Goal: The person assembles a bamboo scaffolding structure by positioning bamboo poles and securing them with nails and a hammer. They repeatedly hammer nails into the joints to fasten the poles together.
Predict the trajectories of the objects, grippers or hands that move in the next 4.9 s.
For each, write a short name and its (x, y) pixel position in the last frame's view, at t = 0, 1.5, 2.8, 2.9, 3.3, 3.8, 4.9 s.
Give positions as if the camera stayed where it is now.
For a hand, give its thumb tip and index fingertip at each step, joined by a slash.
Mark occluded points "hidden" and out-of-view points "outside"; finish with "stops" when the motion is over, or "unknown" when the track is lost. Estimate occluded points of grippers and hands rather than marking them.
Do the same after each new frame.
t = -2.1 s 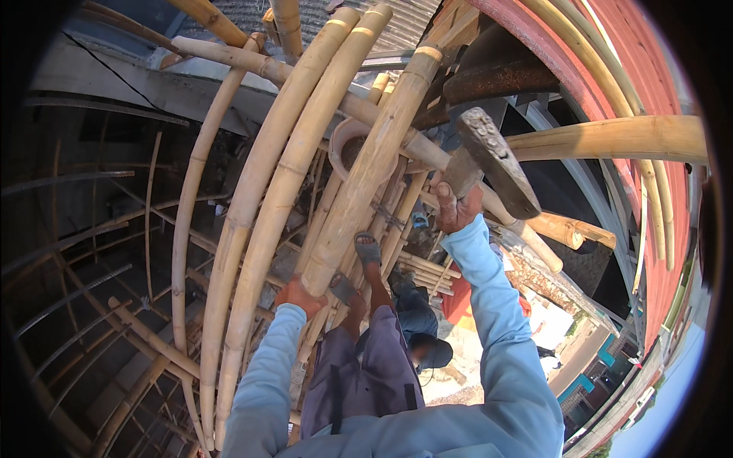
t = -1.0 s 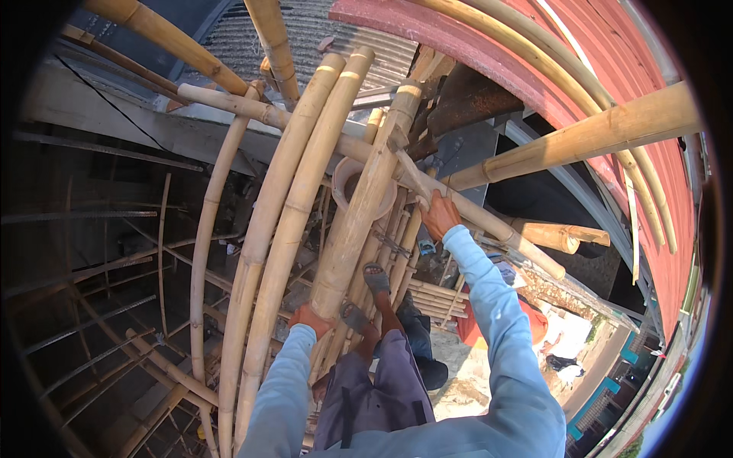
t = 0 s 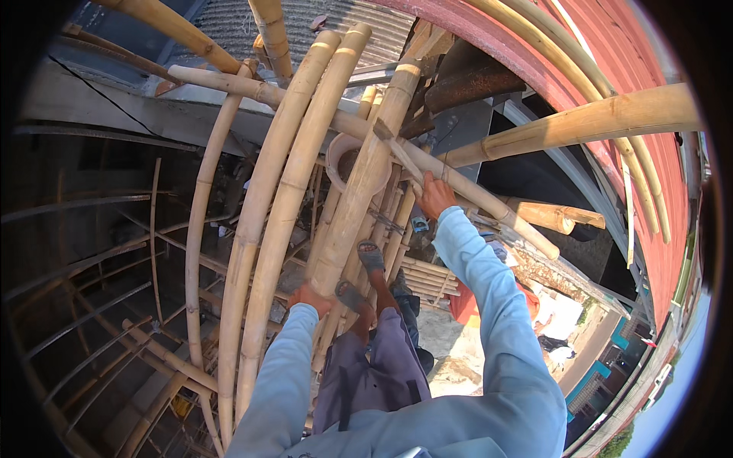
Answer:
hatchet hammer with wooden handle: (399, 151) (390, 141) (460, 326) (468, 322) (440, 265) (288, 206) (282, 260)
left hand: (333, 300)/(312, 287) (327, 295)/(312, 281) (297, 341)/(283, 328) (299, 356)/(287, 348) (334, 377)/(334, 378) (329, 320)/(333, 321) (290, 338)/(309, 344)
right hand: (411, 181)/(424, 170) (405, 182)/(418, 172) (445, 338)/(447, 341) (455, 346)/(456, 347) (439, 250)/(448, 237) (327, 218)/(316, 197) (316, 272)/(305, 252)

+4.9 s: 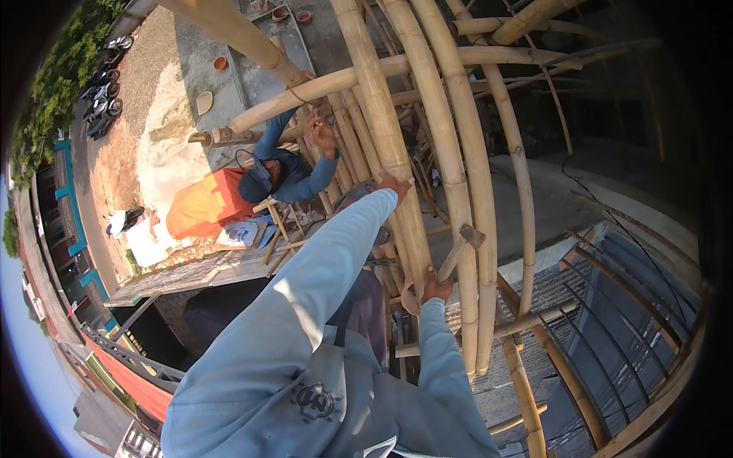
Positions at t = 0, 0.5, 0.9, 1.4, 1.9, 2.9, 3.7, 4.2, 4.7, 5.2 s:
hatchet hammer with wooden handle: (455, 255) (458, 264) (436, 290) (390, 318) (408, 327) (408, 319) (332, 337) (385, 328) (446, 314) (451, 300)
left hand: (411, 182)/(384, 171) (395, 182)/(372, 184) (304, 157)/(298, 156) (356, 161)/(353, 160) (373, 162)/(373, 161) (362, 188)/(363, 183) (413, 186)/(414, 181) (335, 123)/(340, 117) outside/(98, 13) unknown
right hand: (428, 268)/(441, 269) (435, 279)/(447, 279) (413, 300)/(422, 305) (371, 313)/(367, 318) (390, 324)/(386, 330) (390, 318)/(385, 322) (319, 333)/(312, 335) (330, 325)/(332, 328) (425, 338)/(443, 334) (434, 322)/(454, 317)

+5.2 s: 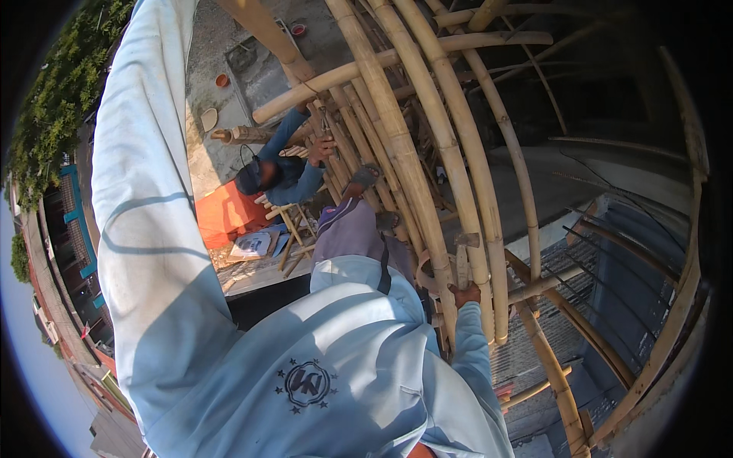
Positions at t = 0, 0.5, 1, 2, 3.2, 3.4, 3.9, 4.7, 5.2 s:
hatchet hammer with wooden handle: (463, 263) (447, 256) (441, 264) (491, 281) (485, 238) (474, 202) (434, 196) (428, 199) (424, 193)
right hand: (450, 286)/(468, 281) (432, 277)/(449, 275) (418, 273)/(437, 277) (471, 276)/(463, 277) (430, 239)/(451, 237) (430, 214)/(447, 214) (417, 222)/(436, 218) stops

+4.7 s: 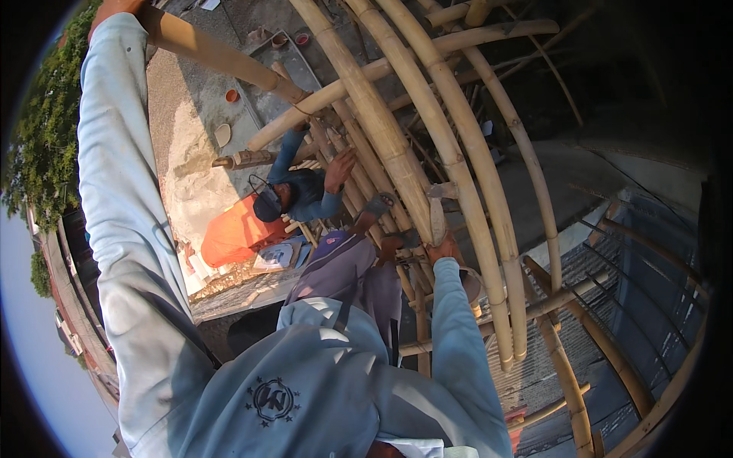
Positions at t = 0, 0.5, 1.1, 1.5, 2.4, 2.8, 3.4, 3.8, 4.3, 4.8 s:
hatchet hammer with wooden handle: (438, 216) (432, 212) (446, 218) (475, 214) (419, 224) (399, 170) hidden hidden hidden (417, 186)
left hand: outside/(134, 6) outside/(133, 11) outside outside (444, 210)/(433, 213) (416, 157)/(405, 168) (414, 152)/(400, 155) (422, 162)/(413, 170) (423, 164)/(417, 174) (431, 178)/(419, 184)
right hand: (426, 244)/(447, 231) (422, 242)/(442, 234) (412, 239)/(426, 242) (433, 240)/(450, 237) (416, 291)/(414, 291) (448, 266)/(449, 266) (443, 263)/(447, 263) (448, 265)/(448, 262) (453, 270)/(453, 268) (444, 273)/(443, 272)

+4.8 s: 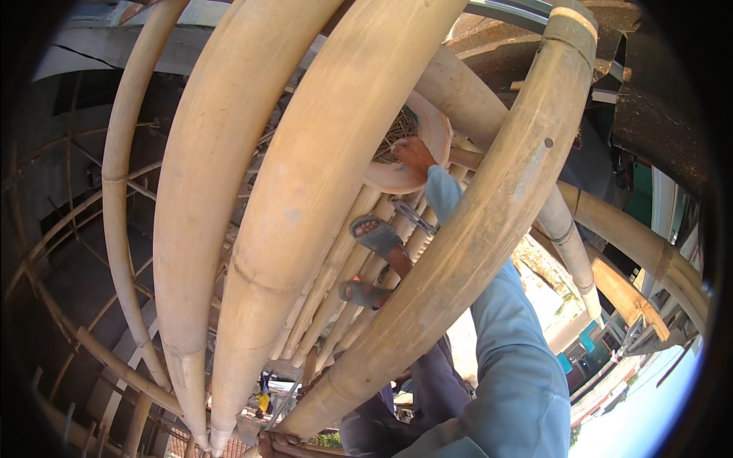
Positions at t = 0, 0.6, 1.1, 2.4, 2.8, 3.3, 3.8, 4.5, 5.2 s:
hatchet hammer with wooden handle: (275, 441) (298, 418) (301, 454) outside outside outside outside outside outside
left hand: (256, 431)/(272, 434) (262, 401)/(270, 400) (254, 449)/(256, 440) (254, 444)/(253, 442) (257, 444)/(254, 445) (258, 444)/(252, 448) (257, 444)/(252, 450) (258, 442)/(253, 445) (249, 427)/(271, 424)
right hand: (396, 148)/(395, 147) (447, 333)/(450, 324) outside/(282, 452) outside outside outside outside outside outside

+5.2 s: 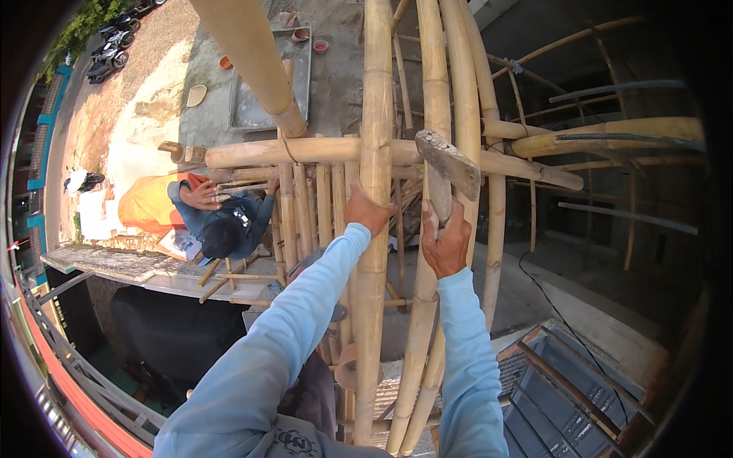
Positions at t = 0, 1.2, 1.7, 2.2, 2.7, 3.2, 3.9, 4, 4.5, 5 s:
hatchet hammer with wooden handle: (442, 183) (424, 200) (404, 162) (481, 243) (394, 159) (401, 152) (431, 279) (427, 287) (398, 312) (406, 312)
long thick bamboo pole: (438, 195) (438, 195) (438, 195) (438, 195) (438, 195) (438, 195) (434, 231) (420, 229) (406, 295) (401, 292)
left hand: (394, 208)/(360, 186) (390, 206)/(359, 184) (394, 200)/(361, 181) (388, 202)/(358, 182) (394, 189)/(363, 170) (385, 201)/(357, 179) (381, 191)/(346, 164) (400, 205)/(390, 169) (407, 241)/(398, 220) (402, 193)/(400, 177)
right hand: (422, 205)/(439, 196) (395, 198)/(412, 199) (399, 192)/(416, 191) (406, 195)/(422, 191) (396, 187)/(411, 187) (398, 192)/(415, 187) (408, 305)/(428, 288) (403, 315)/(418, 297) (369, 333)/(389, 328) (373, 330)/(391, 328)

